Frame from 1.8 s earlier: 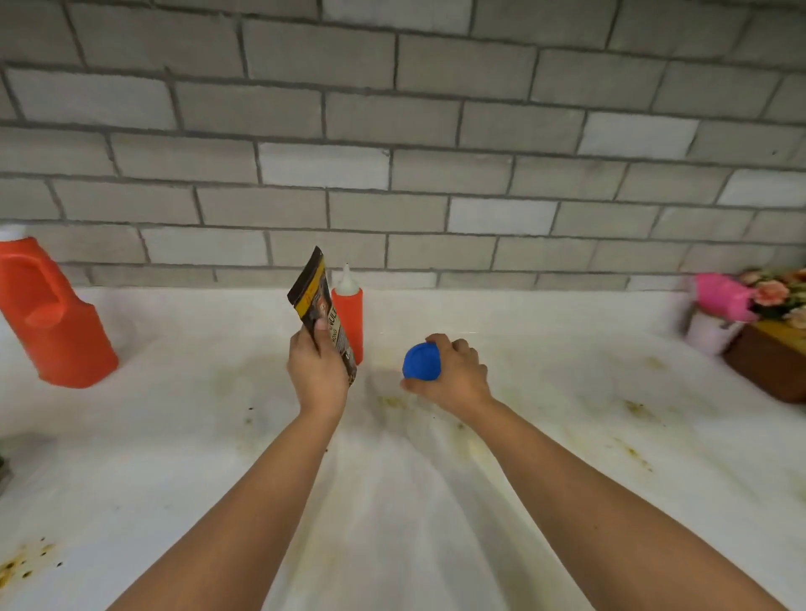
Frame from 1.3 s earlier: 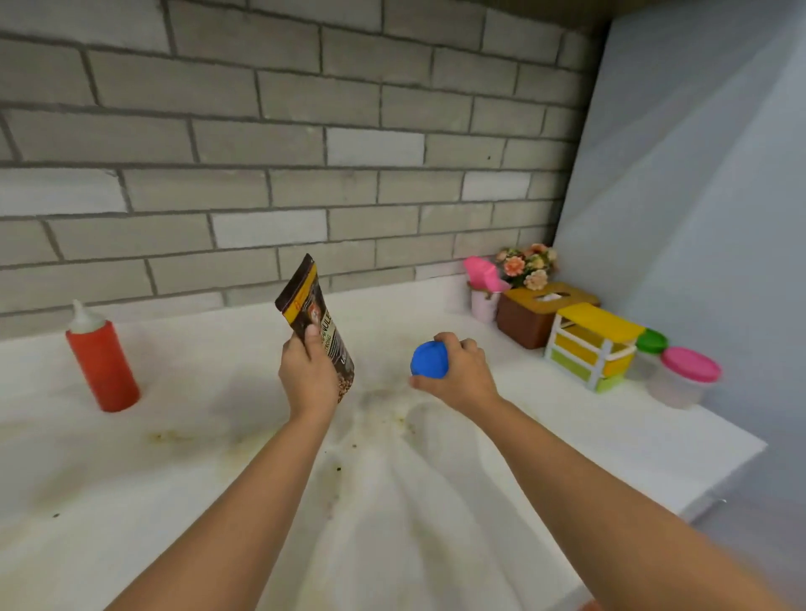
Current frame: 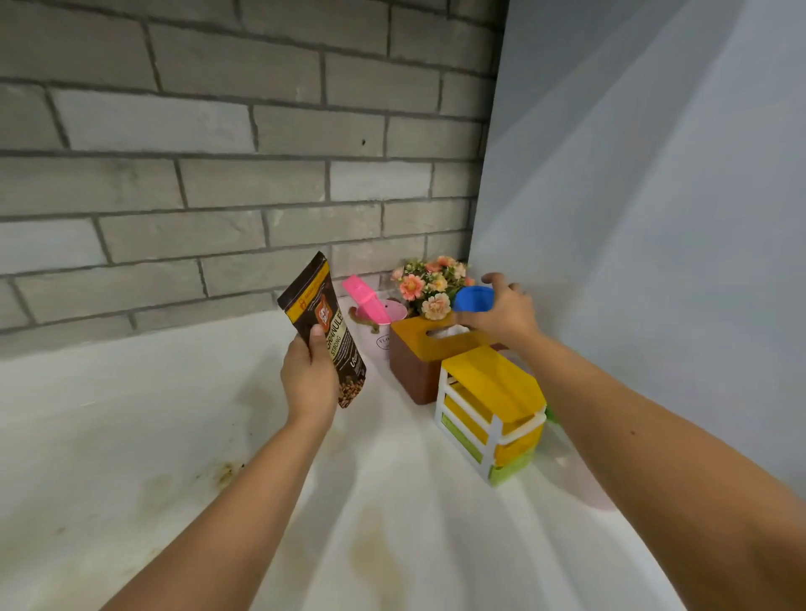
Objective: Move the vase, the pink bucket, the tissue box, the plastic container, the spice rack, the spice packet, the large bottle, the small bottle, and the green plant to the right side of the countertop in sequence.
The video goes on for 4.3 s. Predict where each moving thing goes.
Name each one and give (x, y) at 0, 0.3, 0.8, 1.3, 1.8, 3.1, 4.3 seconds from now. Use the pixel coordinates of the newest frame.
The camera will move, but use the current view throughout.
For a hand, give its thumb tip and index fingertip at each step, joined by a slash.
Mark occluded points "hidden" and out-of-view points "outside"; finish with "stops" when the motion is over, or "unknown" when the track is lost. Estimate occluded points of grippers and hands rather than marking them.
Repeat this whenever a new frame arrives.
small container with blue lid: (475, 300) (481, 307) (474, 312) (493, 326) stops
brown coffee granules packet: (326, 328) (341, 326) (347, 328) (378, 340) (484, 367) (691, 508) hidden
left hand: (311, 323)/(323, 329) (327, 321)/(339, 324) (335, 323)/(341, 321) (356, 315)/(366, 311) (460, 335)/(479, 327) (711, 494)/(665, 440) outside
right hand: (453, 311)/(484, 278) (463, 322)/(485, 291) (457, 325)/(477, 294) (435, 281)/(432, 266) (522, 322)/(518, 326) (767, 422)/(715, 400) outside/(6, 471)

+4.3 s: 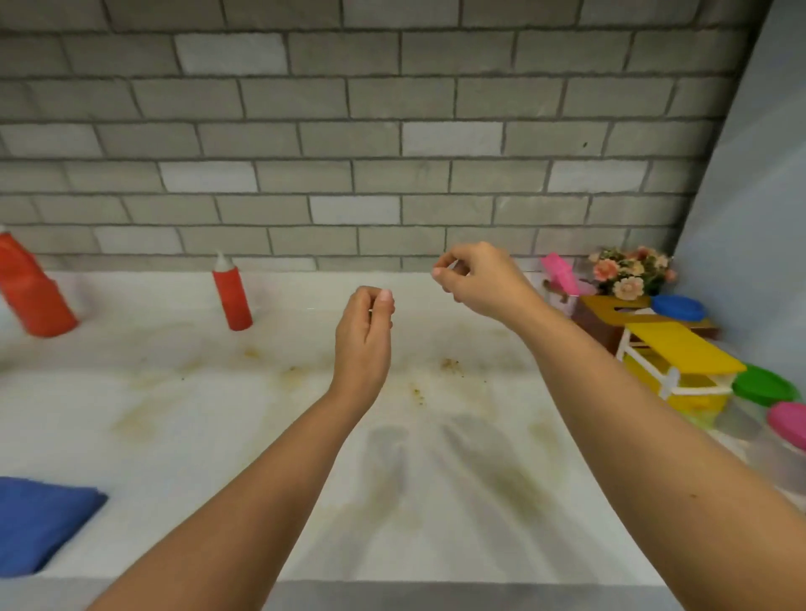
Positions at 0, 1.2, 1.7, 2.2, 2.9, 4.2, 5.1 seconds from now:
large orange bottle with handle: (32, 290) (32, 290) (32, 290) (28, 285) (48, 290) (264, 285) (550, 338)
left hand: (384, 292)/(395, 311) (62, 294)/(70, 298) outside (8, 255)/(20, 262) (4, 246)/(31, 253) (256, 197)/(262, 219) (593, 255)/(593, 282)
right hand: (432, 265)/(434, 273) (121, 277)/(122, 283) (51, 278)/(61, 276) (65, 288)/(79, 289) (81, 291)/(93, 292) (232, 311)/(307, 260) (624, 283)/(646, 252)

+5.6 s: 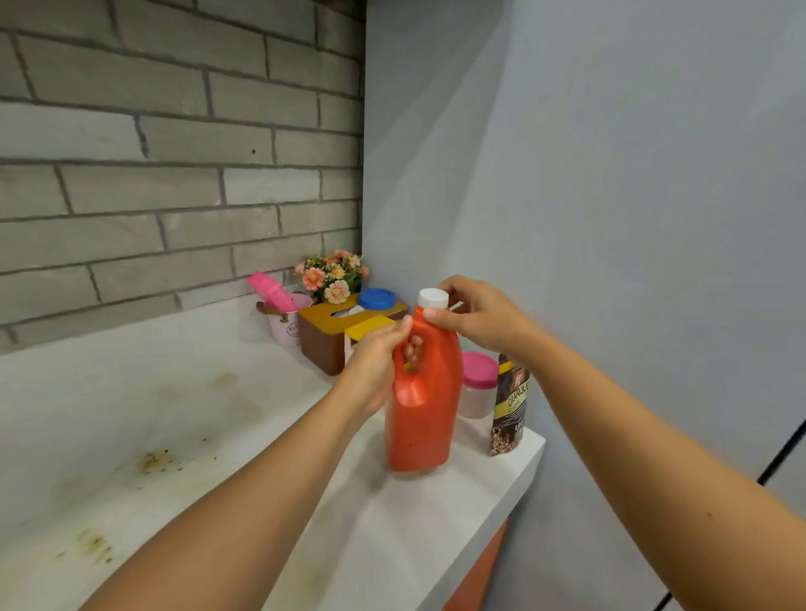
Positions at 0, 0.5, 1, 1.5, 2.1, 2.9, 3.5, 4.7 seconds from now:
large orange bottle with handle: (426, 387) (438, 371) (448, 363) stops
left hand: (409, 316)/(421, 332) (429, 305)/(442, 317) (418, 298)/(427, 306) (249, 310)/(267, 319) outside unknown
right hand: (420, 312)/(428, 305) (437, 300)/(450, 295) (430, 280)/(435, 259) (269, 304)/(269, 285) outside unknown

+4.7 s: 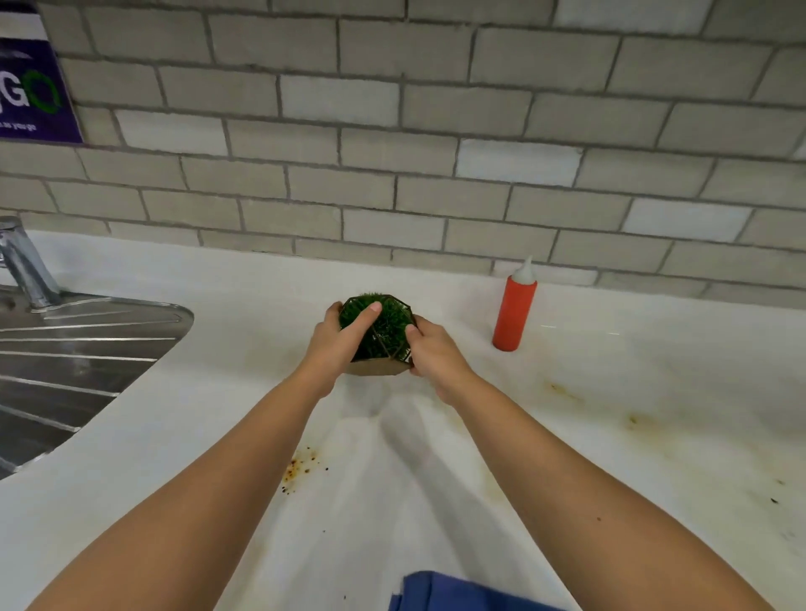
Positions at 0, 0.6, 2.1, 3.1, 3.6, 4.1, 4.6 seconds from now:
green plant in geometric wire pot: (377, 334) (663, 355) outside outside outside outside outside
left hand: (376, 301)/(345, 297) (748, 323)/(666, 314) outside outside outside outside (750, 290)/(740, 310)
right hand: (410, 323)/(395, 315) (757, 356)/(721, 346) outside outside outside outside outside

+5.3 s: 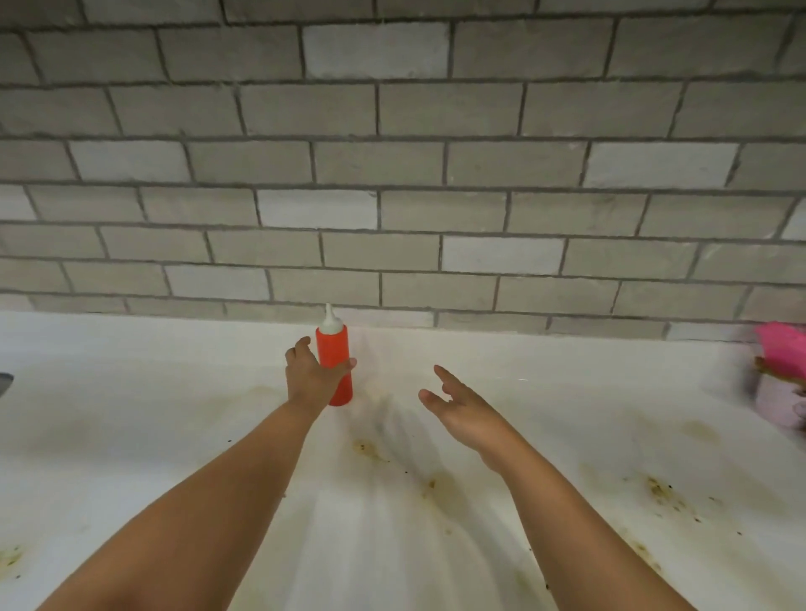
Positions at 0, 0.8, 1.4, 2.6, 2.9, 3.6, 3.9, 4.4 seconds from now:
small red squeeze bottle: (334, 360) (342, 364) (434, 347) outside outside outside outside outside
left hand: (353, 359)/(306, 339) (349, 349)/(328, 338) (439, 321)/(424, 309) outside outside outside outside outside
right hand: (420, 384)/(432, 360) (394, 383)/(416, 364) (466, 379)/(480, 364) outside outside outside outside outside

